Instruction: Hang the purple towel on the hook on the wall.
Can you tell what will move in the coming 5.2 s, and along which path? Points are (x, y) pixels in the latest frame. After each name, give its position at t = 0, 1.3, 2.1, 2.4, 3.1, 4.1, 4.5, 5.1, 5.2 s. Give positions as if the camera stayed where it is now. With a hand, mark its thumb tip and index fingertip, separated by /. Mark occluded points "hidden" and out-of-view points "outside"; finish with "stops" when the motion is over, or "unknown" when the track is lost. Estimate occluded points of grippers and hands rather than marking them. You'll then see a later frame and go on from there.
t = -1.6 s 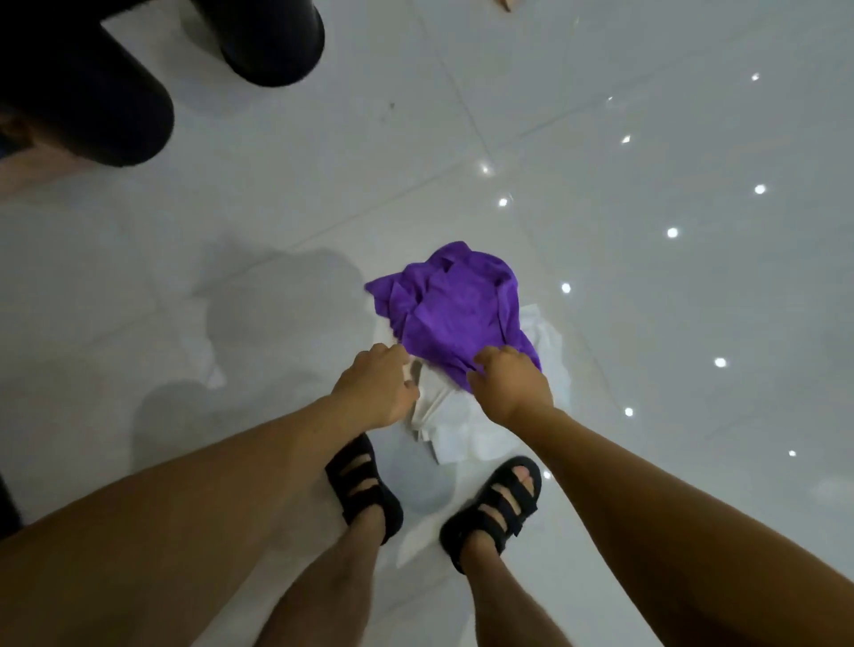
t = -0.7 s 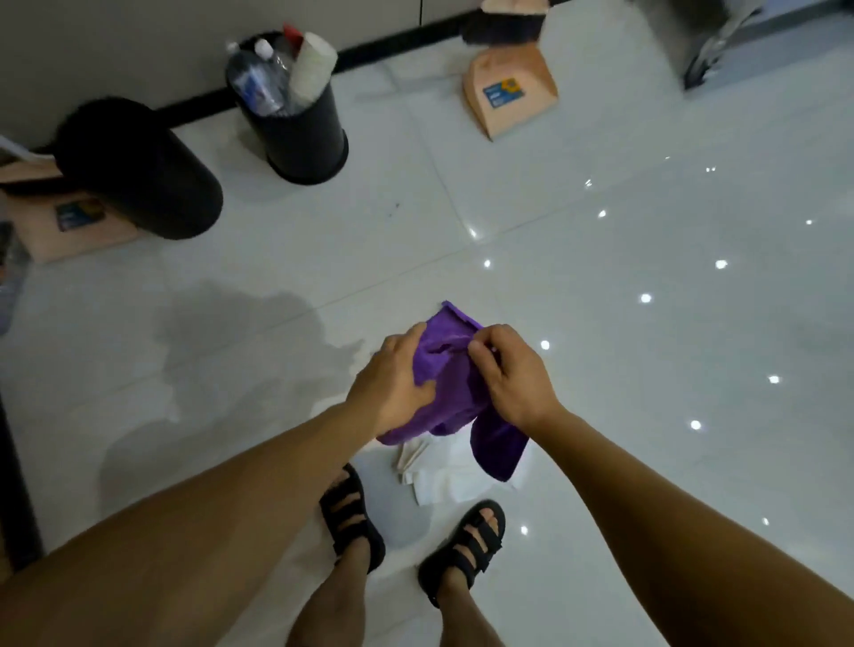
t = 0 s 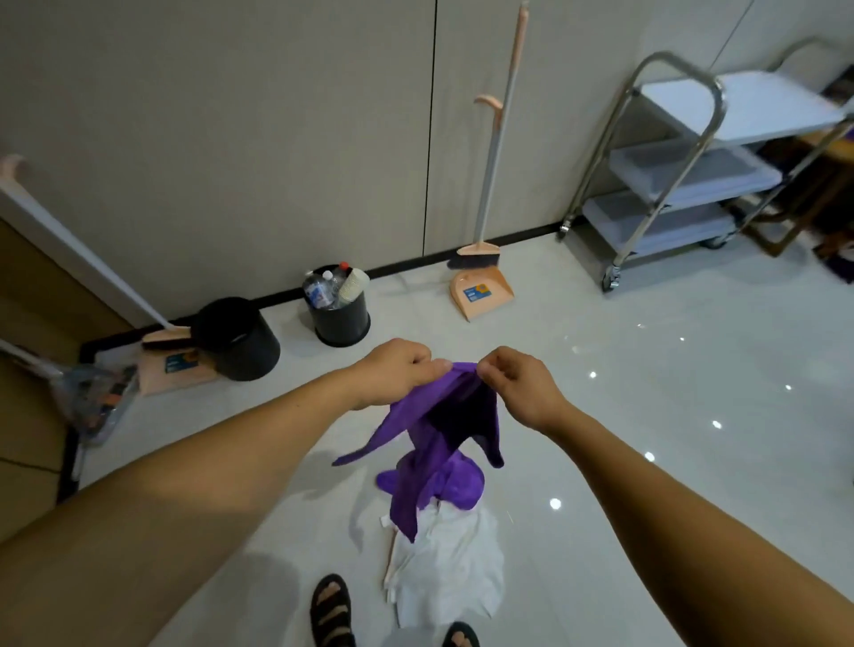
purple towel: (438, 420) (388, 329) (303, 323) (273, 319) (178, 380) outside outside outside outside
left hand: (450, 359)/(417, 377) (425, 285)/(427, 262) (165, 272)/(170, 265) outside outside outside outside outside outside
right hand: (478, 362)/(478, 375) outside/(358, 26) (406, 130)/(397, 178) (346, 110)/(343, 129) (273, 225)/(288, 237) (78, 221)/(87, 233) outside outside outside

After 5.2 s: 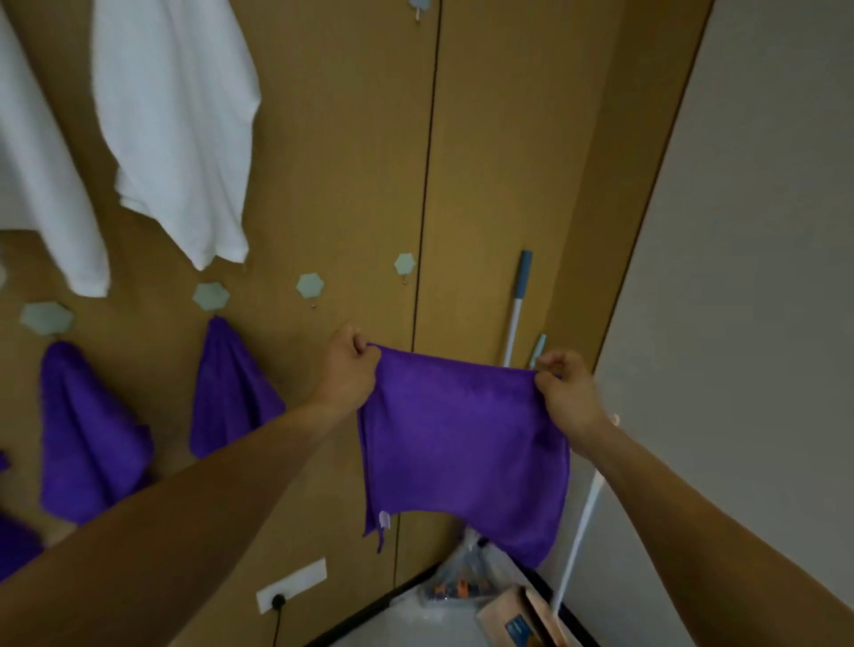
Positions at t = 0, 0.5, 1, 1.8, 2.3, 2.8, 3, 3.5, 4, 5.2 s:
purple towel: (464, 444) (363, 429) (325, 347) (335, 369) (333, 373) (334, 386) (328, 381) (321, 390) stops
left hand: (366, 352)/(361, 352) (345, 345)/(337, 352) (290, 288)/(288, 305) (308, 339)/(283, 336) (327, 351)/(319, 332) (316, 408)/(321, 383) (313, 437)/(311, 423) (320, 504)/(310, 488) (425, 520)/(420, 490) outside
right hand: (539, 378)/(535, 367) (382, 339)/(388, 342) (331, 282)/(338, 291) (330, 319)/(339, 303) (330, 345)/(316, 329) (341, 388)/(335, 367) (346, 398)/(346, 377) (365, 462)/(377, 438) (460, 508)/(462, 494) unknown

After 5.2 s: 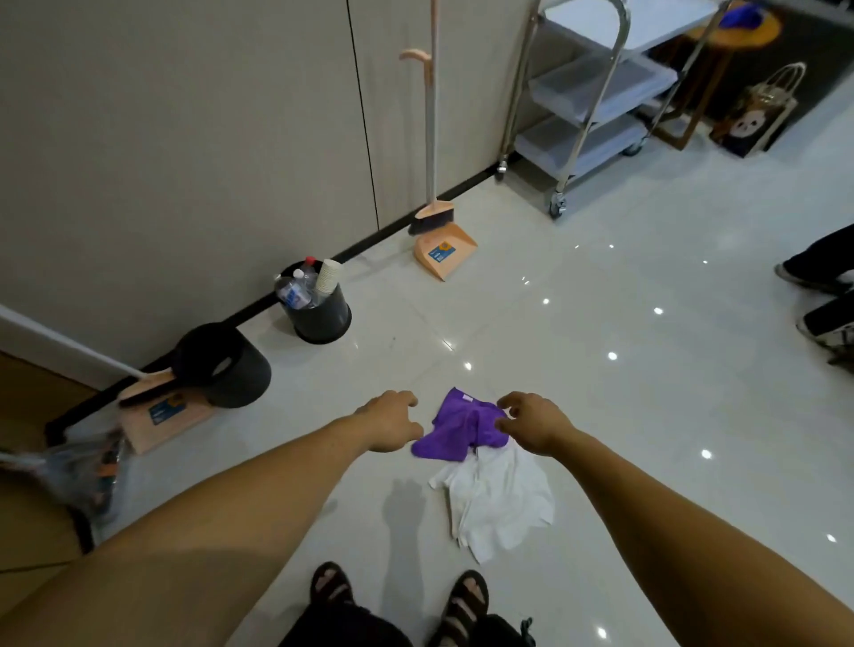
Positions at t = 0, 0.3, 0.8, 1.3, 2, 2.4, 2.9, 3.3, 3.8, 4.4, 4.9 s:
purple towel: (462, 426) (462, 426) (462, 426) (470, 425) (431, 376) (399, 325) (306, 270) (130, 251) outside outside outside
left hand: (418, 427)/(411, 397) (412, 417)/(405, 396) (406, 415)/(405, 407) (399, 438)/(398, 429) (426, 383)/(423, 358) (370, 328)/(371, 317) (221, 189)/(205, 193) outside outside outside outside
right hand: (497, 423)/(497, 406) (481, 417)/(483, 406) (433, 427)/(438, 422) (426, 454)/(426, 450) (447, 351)/(445, 357) (418, 247)/(414, 260) (300, 197)/(323, 205) (10, 140)/(20, 93) outside outside outside

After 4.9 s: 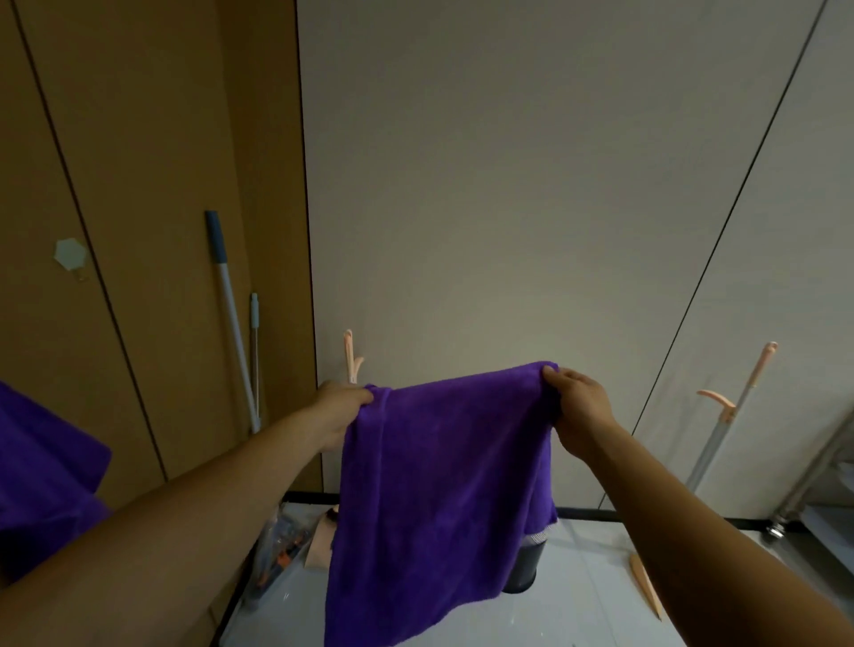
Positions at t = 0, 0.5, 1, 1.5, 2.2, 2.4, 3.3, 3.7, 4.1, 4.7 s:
purple towel: (440, 491) (461, 441) (462, 434) (448, 444) (394, 456) (332, 439) (197, 364) (155, 310) (146, 334) (130, 346)
left hand: (377, 398)/(377, 395) (358, 357)/(363, 362) (338, 354)/(354, 345) (321, 364)/(329, 361) (283, 423)/(270, 433) (218, 399)/(208, 417) (138, 301)/(134, 312) (46, 244)/(43, 259) (63, 298)/(59, 313) (59, 364)/(21, 376)
right hand: (540, 374)/(536, 375) (571, 360)/(569, 370) (564, 358)/(556, 353) (538, 360)/(534, 370) (434, 374)/(451, 375) (380, 355)/(388, 355) (174, 287)/(176, 291) (108, 235)/(104, 240) (103, 280)/(115, 287) (131, 314)/(126, 298)

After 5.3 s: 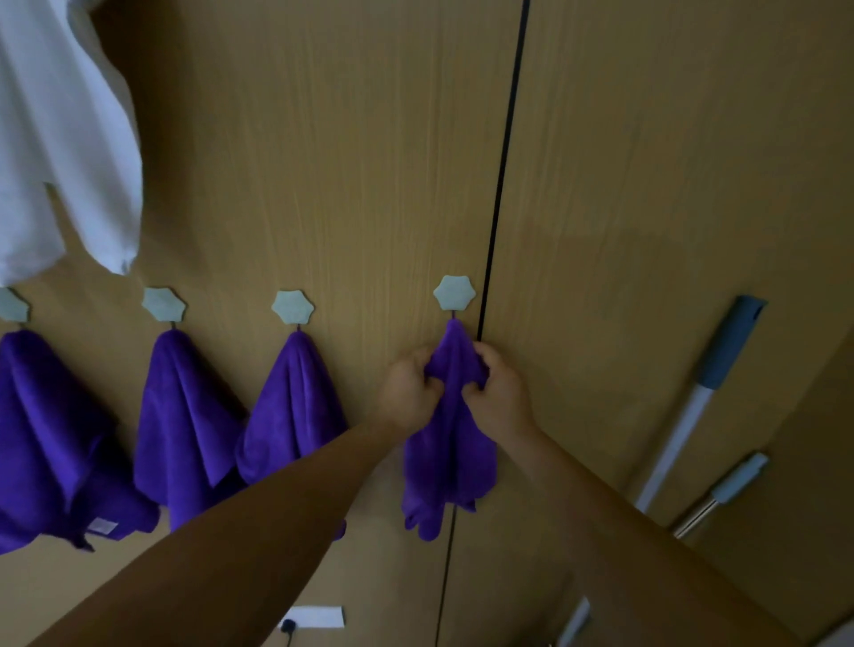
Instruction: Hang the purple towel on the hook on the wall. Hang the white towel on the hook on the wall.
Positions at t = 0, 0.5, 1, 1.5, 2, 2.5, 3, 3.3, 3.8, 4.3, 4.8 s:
purple towel: (292, 411) (292, 411) (292, 411) (292, 411) (293, 428) (281, 445) (251, 483) stops
left hand: (433, 383)/(450, 369) (421, 412)/(426, 418) (335, 560)/(331, 553) (195, 627)/outside (298, 496)/(288, 511) (249, 556)/(257, 540) outside outside unknown
right hand: (468, 383)/(464, 344) (466, 453)/(452, 425) (428, 560)/(441, 537) (290, 578)/(300, 554) (316, 533)/(305, 514) (292, 549)/(291, 535) (232, 633)/(240, 627) outside unknown

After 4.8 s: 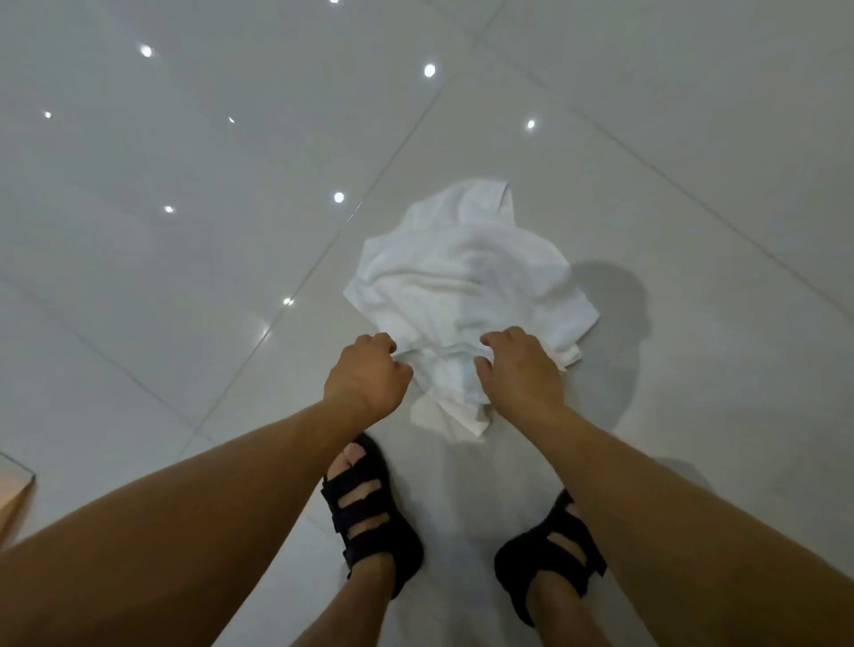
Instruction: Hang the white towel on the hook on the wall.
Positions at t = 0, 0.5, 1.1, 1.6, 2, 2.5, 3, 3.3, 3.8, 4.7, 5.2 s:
white towel: (467, 291) (468, 285) (780, 272) hidden hidden hidden hidden hidden hidden hidden hidden
right hand: (480, 354)/(485, 336) (470, 318)/(476, 323) unknown

